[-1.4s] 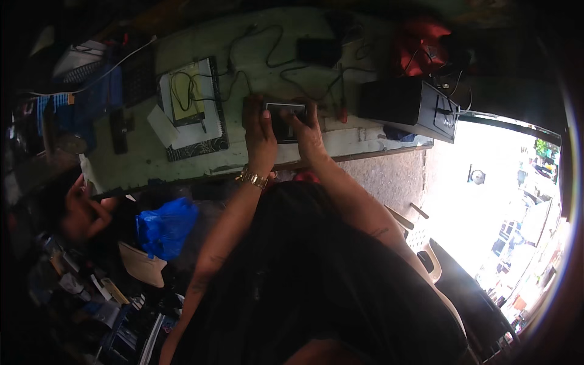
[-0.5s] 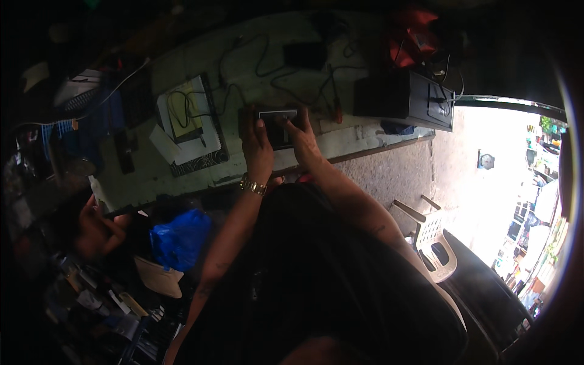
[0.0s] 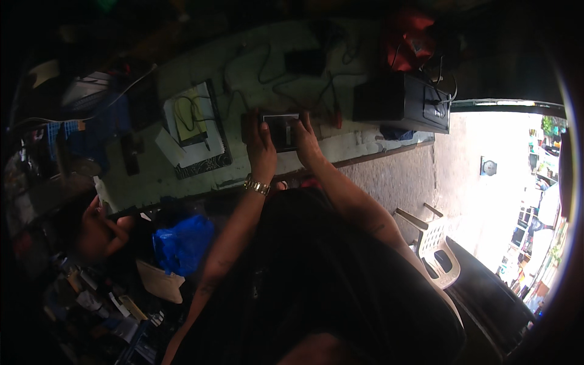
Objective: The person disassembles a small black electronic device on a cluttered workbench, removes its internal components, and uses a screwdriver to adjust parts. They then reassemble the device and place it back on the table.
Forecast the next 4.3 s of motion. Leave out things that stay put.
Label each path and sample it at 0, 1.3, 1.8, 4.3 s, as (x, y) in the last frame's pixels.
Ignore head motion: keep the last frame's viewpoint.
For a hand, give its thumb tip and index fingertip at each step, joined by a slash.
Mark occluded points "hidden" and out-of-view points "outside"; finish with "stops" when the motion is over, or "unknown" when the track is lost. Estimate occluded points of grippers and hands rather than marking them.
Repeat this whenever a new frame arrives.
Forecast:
small black electronic device: (280, 130) (255, 126) stops
black power cord with plug: (189, 113) (197, 102) (177, 59) hidden
left hand: (265, 126)/(256, 110) (236, 58)/(229, 55) (167, 35)/(164, 34) unknown
right hand: (286, 121)/(291, 110) (334, 165)/(332, 163) (361, 199)/(359, 197) (370, 229)/(370, 224)

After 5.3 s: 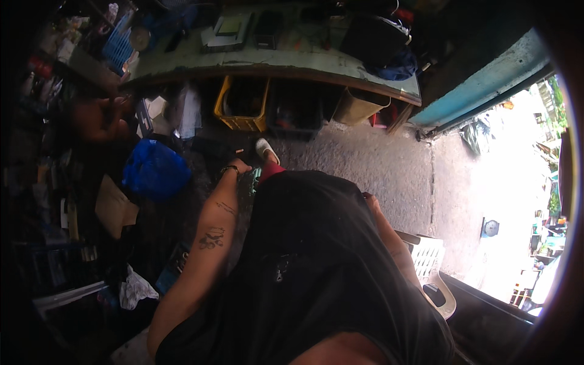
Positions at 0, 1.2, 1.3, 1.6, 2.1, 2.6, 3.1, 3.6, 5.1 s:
left hand: (251, 166)/(242, 167) (264, 48)/(265, 38) (264, 48)/(266, 38) (265, 47)/(268, 36) (266, 45)/(269, 38) (267, 46)/(269, 39) (267, 48)/(269, 39) (266, 46)/(269, 39) (265, 36)/(264, 31)
right hand: (358, 197)/(359, 195) (357, 237)/(358, 236) (357, 233)/(357, 232) (354, 219)/(355, 217) (353, 232)/(355, 231) (351, 225)/(356, 223) (347, 229)/(352, 228) (345, 225)/(350, 224) (337, 217)/(340, 217)

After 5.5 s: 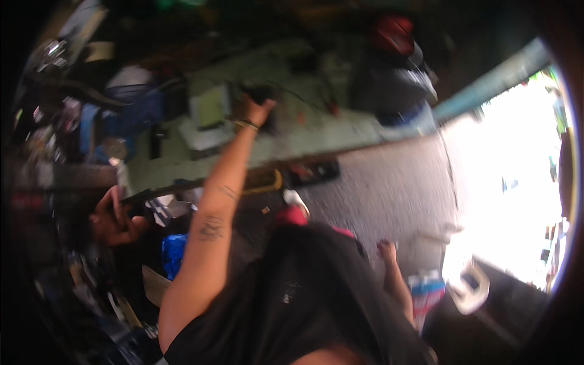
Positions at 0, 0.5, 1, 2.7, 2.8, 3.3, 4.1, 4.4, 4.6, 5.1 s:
small orange screwdriver: (300, 118) (300, 118) (300, 118) (287, 115) (286, 114) (286, 114) (294, 119) (294, 118) (295, 118) (286, 111)
left hand: (273, 100)/(241, 92) (75, 17)/(74, 24) (130, 14)/(133, 7) (262, 117)/(249, 113) (262, 115)/(248, 112) (264, 115)/(250, 111) (266, 112)/(253, 105) stops
right hand: (375, 245)/(377, 241) (352, 210)/(351, 209) (350, 220)/(353, 217) (295, 119)/(291, 113) (294, 118)/(290, 112) (290, 117)/(288, 114) (294, 116)/(293, 121) (293, 117)/(294, 123) (294, 120)/(292, 117) (282, 106)/(285, 101)

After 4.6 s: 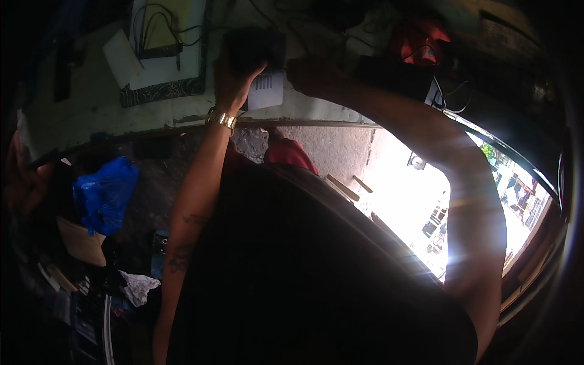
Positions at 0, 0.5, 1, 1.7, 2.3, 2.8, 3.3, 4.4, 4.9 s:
small black electronic device: (257, 64) (259, 66) (263, 65) (262, 67) (264, 67) (265, 67) (268, 67) (268, 60) (271, 61)
small orange screwdriver: (290, 71) (288, 65) (282, 66) (282, 65) (280, 64) (281, 64) (279, 64) (271, 61) (262, 60)
left hand: (266, 61)/(247, 41) (263, 59)/(242, 37) (264, 61)/(241, 37) (264, 61)/(241, 37) (266, 61)/(240, 34) (265, 59)/(244, 38) (267, 60)/(242, 36) (267, 72)/(233, 41) (266, 73)/(232, 39)
right hand: (290, 75)/(285, 67) (290, 58)/(295, 51) (294, 64)/(300, 52) (291, 65)/(300, 50) (294, 65)/(301, 49) (295, 67)/(301, 50) (295, 68)/(296, 52) (283, 70)/(282, 66) (283, 70)/(282, 60)

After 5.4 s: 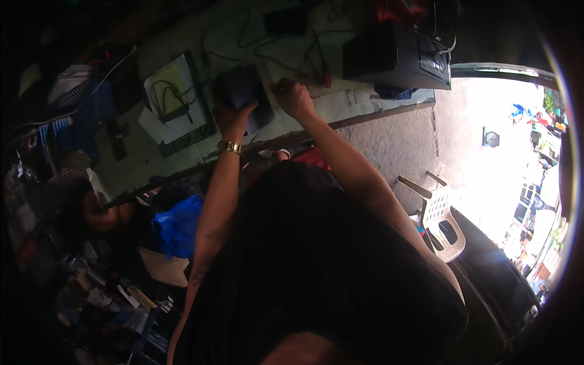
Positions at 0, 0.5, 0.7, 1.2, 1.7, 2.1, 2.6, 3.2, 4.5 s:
small black electronic device: (243, 96) (243, 93) (242, 92) (245, 92) (243, 93) (243, 96) (247, 127) (255, 124) (261, 121)
small orange screwdriver: (278, 90) (266, 85) (264, 84) (269, 87) (287, 79) (310, 97) (283, 104) (257, 106) hidden
left hand: (256, 102)/(217, 89) (257, 101)/(211, 88) (257, 101)/(212, 88) (257, 102)/(213, 87) (255, 102)/(220, 84) (241, 120)/(249, 84) (250, 145)/(258, 129) (262, 141)/(265, 123) (269, 144)/(270, 130)
right hand: (273, 90)/(276, 89) (259, 90)/(268, 84) (261, 94)/(267, 83) (262, 92)/(270, 89) (281, 81)/(287, 74) (311, 100)/(314, 95) (285, 107)/(282, 99) (261, 114)/(261, 107) (261, 128)/(260, 118)

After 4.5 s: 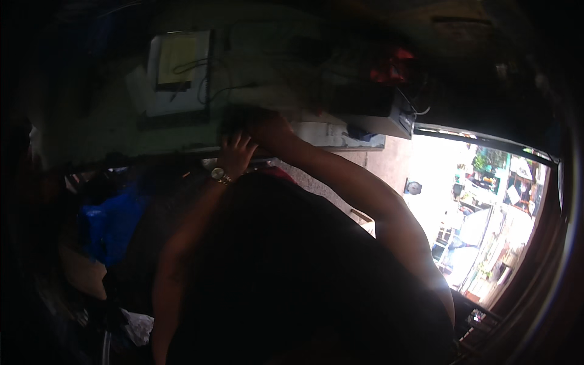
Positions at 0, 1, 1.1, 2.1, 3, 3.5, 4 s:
left hand: (249, 152)/(254, 139) (260, 143)/(269, 126) (261, 142)/(269, 125) (240, 119)/(238, 108) (235, 116)/(234, 112) (236, 119)/(237, 111) (243, 119)/(242, 112)
right hand: (255, 133)/(256, 124) (266, 114)/(270, 117) (267, 114)/(271, 114) (245, 117)/(246, 97) (245, 114)/(236, 91) (246, 119)/(240, 96) (248, 117)/(243, 101)

